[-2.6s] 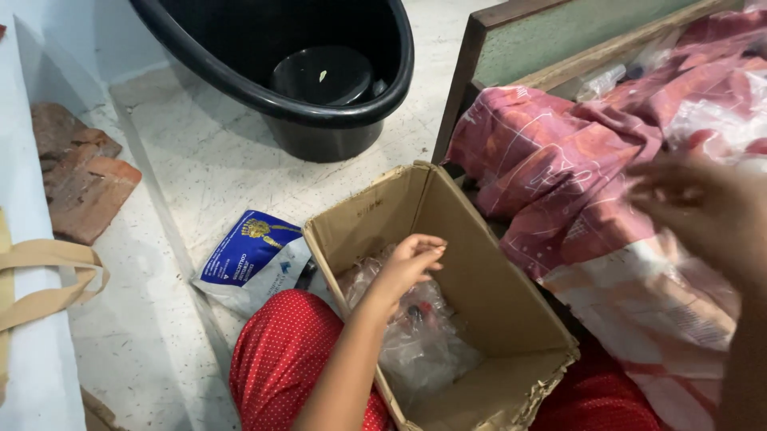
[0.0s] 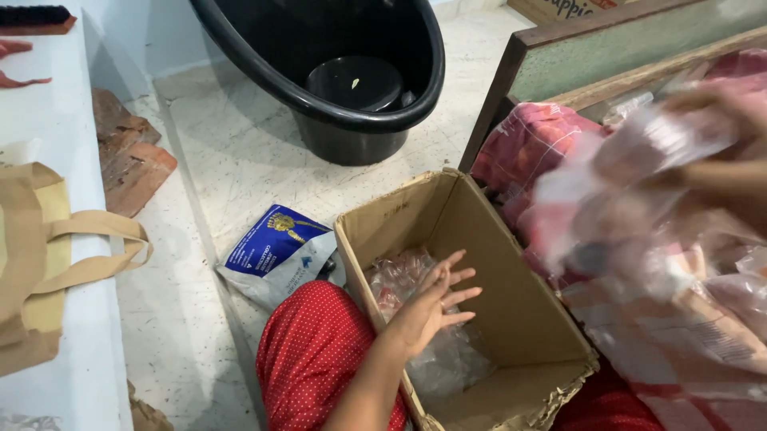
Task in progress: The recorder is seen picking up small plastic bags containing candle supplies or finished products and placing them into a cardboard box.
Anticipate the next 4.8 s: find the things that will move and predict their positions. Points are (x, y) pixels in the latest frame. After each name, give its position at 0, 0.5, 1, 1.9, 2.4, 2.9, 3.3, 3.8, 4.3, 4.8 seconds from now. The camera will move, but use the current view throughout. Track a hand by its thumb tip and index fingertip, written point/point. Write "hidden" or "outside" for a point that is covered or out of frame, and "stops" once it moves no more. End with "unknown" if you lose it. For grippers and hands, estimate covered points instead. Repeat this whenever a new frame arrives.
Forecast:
bunch of clear plastic bags with pink candles: (623, 180) (454, 288) (434, 284) (431, 289) (381, 256) (374, 250) (375, 252) (391, 259) (412, 270) (422, 277)
small clear bag with pale pink candle: hidden hidden hidden (483, 253) (477, 307) (438, 377) (407, 357) hidden hidden hidden
left hand: (446, 271)/(460, 254) (416, 278)/(454, 276) (401, 267)/(438, 265) (407, 276)/(436, 268) (364, 242)/(381, 229) (379, 245)/(381, 232) (378, 241)/(387, 237) (372, 239)/(394, 231) (384, 254)/(411, 251) (404, 262)/(423, 255)
right hand: (670, 200)/(649, 154) (459, 295)/(461, 247) (443, 297)/(440, 262) (521, 272)/(512, 264) (504, 310)/(501, 304) (458, 376)/(448, 370) (417, 367)/(411, 365) (434, 335)/(429, 325) (449, 289)/(441, 274) (458, 303)/(453, 279)

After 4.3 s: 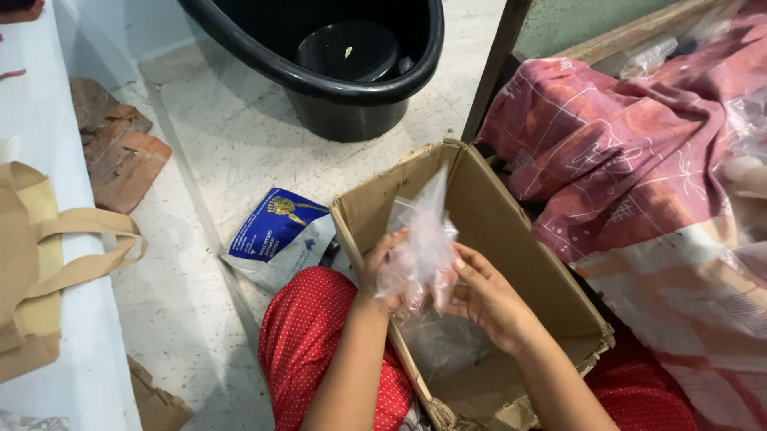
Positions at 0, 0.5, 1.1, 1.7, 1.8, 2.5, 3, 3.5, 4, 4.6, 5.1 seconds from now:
bunch of clear plastic bags with pink candles: (418, 249) (429, 256) (405, 238) (406, 238) (405, 237) (438, 253) (447, 259) (441, 245) (417, 236) (414, 236) (433, 248)
small clear bag with red-pink candle: hidden (465, 280) (476, 274) (444, 313) (435, 328) (438, 339) (438, 339) (438, 339) (438, 339) (438, 339) hidden
clear zip bag of pink ball candles: hidden hidden hidden hidden hidden (426, 273) (437, 279) (452, 280) (478, 300) (441, 295) hidden
clear zip bag with blue candle: hidden hidden hidden hidden hidden hidden hidden hidden (416, 252) (412, 247) (431, 263)
left hand: (388, 234)/(417, 229) (409, 241)/(429, 232) (383, 225)/(409, 219) (384, 225)/(410, 216) (381, 224)/(409, 215) (418, 239)/(420, 223) (430, 242)/(429, 224) (417, 230)/(425, 221) (389, 219)/(400, 216) (390, 219)/(402, 215) (413, 227)/(417, 219)
right hand: (458, 266)/(449, 251) (468, 280)/(461, 255) (499, 292)/(497, 277) (464, 335)/(454, 326) (465, 356)/(453, 341) (489, 260)/(467, 264) (479, 279)/(474, 272) (499, 278)/(493, 268) (522, 305)/(514, 298) (470, 321)/(457, 312) (486, 298)/(480, 301)

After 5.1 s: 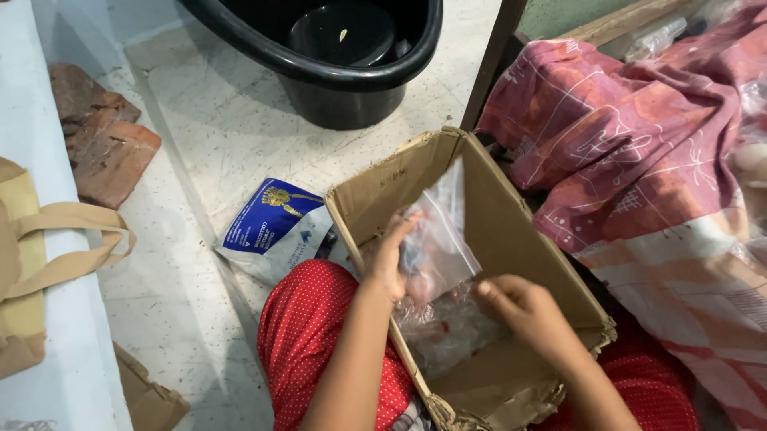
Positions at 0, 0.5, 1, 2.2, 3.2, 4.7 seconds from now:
bunch of clear plastic bags with pink candles: (434, 242) (450, 253) (424, 208) (428, 211) (471, 254) (427, 314)
clear zip bag with blue candle: (431, 257) (446, 274) (451, 312) (466, 313) (463, 320) hidden
left hand: (413, 221)/(417, 213) (437, 232)/(432, 219) (409, 217)/(405, 214) (410, 215)/(408, 213) (441, 237)/(441, 227) (417, 235)/(412, 225)
right hand: (488, 292)/(481, 296) (475, 289)/(474, 286) (488, 321)/(492, 320) (488, 352)/(477, 340) (512, 257)/(505, 246) (459, 316)/(450, 302)

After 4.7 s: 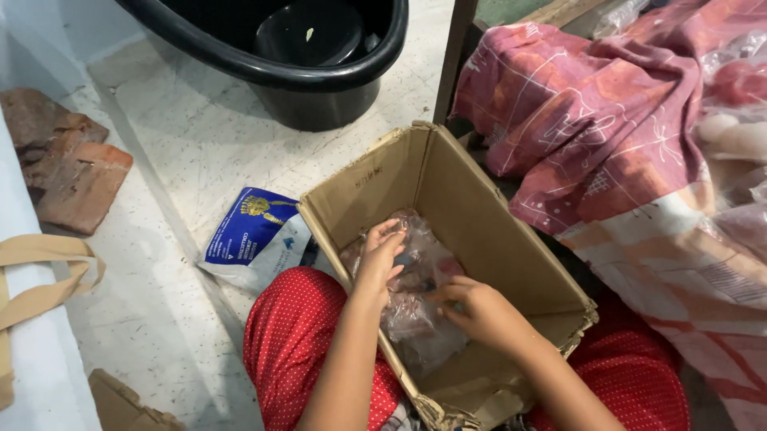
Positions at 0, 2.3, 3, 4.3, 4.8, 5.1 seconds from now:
clear zip bag with round red candles: hidden hidden outside (487, 311) (483, 342) (479, 334)
clear zip bag with pink candles: hidden hidden outside (396, 228) (384, 227) (388, 226)
left hand: (400, 233)/(395, 223) (420, 240)/(419, 233) (437, 247)/(438, 236) (378, 221)/(384, 216) (361, 223)/(371, 211) (364, 220)/(376, 211)

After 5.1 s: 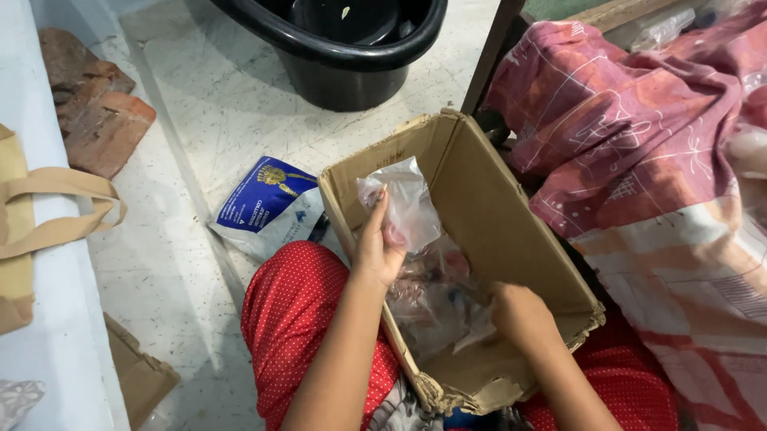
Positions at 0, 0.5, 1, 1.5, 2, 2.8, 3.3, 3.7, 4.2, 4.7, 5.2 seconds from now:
clear zip bag with round red candles: (477, 323) (439, 307) hidden hidden hidden hidden hidden hidden hidden hidden hidden
clear zip bag with pink candles: (401, 206) (401, 204) (437, 233) (454, 252) (456, 254) (427, 304) hidden hidden hidden hidden hidden
small clear bag with white candle: hidden hidden hidden hidden hidden hidden (760, 148) (760, 148) (755, 146) (757, 119) (460, 251)
left hand: (380, 197)/(391, 191) (382, 194)/(391, 190) (437, 219)/(423, 212) (453, 239)/(438, 231) (443, 224)/(430, 227) (425, 221)/(425, 216) (424, 223)/(425, 217) (427, 222)/(429, 217) (427, 222)/(430, 218) (429, 222)/(432, 217) (447, 236)/(450, 228)
right hand: (502, 311)/(493, 290) (454, 301)/(444, 277) (486, 234)/(469, 230) (480, 262)/(478, 256) (488, 259)/(485, 260) (456, 313)/(456, 303) (658, 243)/(645, 235) (744, 170)/outside (725, 155)/outside outside (490, 279)/(489, 267)

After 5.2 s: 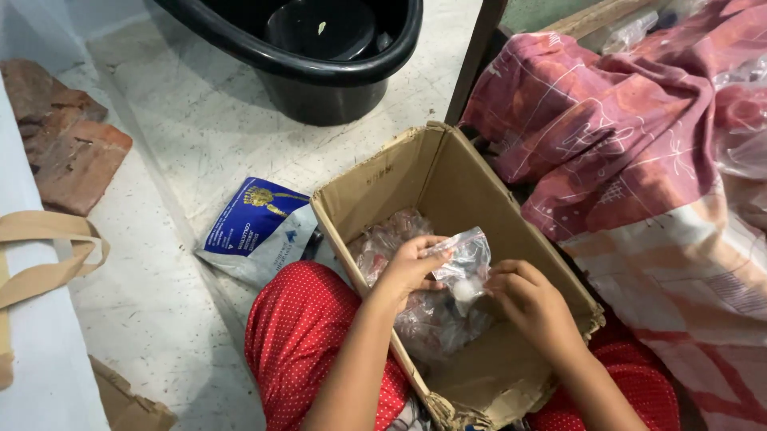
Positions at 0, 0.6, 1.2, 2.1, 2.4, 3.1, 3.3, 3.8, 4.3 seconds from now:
small clear bag with white candle: (463, 268) (459, 308) (487, 300) hidden hidden hidden hidden hidden hidden
small clear bag with pinkish candles: hidden hidden hidden hidden hidden (515, 255) (472, 286) (418, 248) (370, 235)
left hand: (448, 253)/(449, 244) (450, 256)/(448, 253) (445, 251)/(445, 251) (438, 252)/(438, 252) (435, 252)/(435, 250) (487, 276)/(477, 226) (475, 277)/(469, 272) (426, 245)/(417, 243) (401, 250)/(396, 251)
right hand: (495, 296)/(493, 284) (480, 312)/(479, 307) (511, 317)/(502, 309) unknown

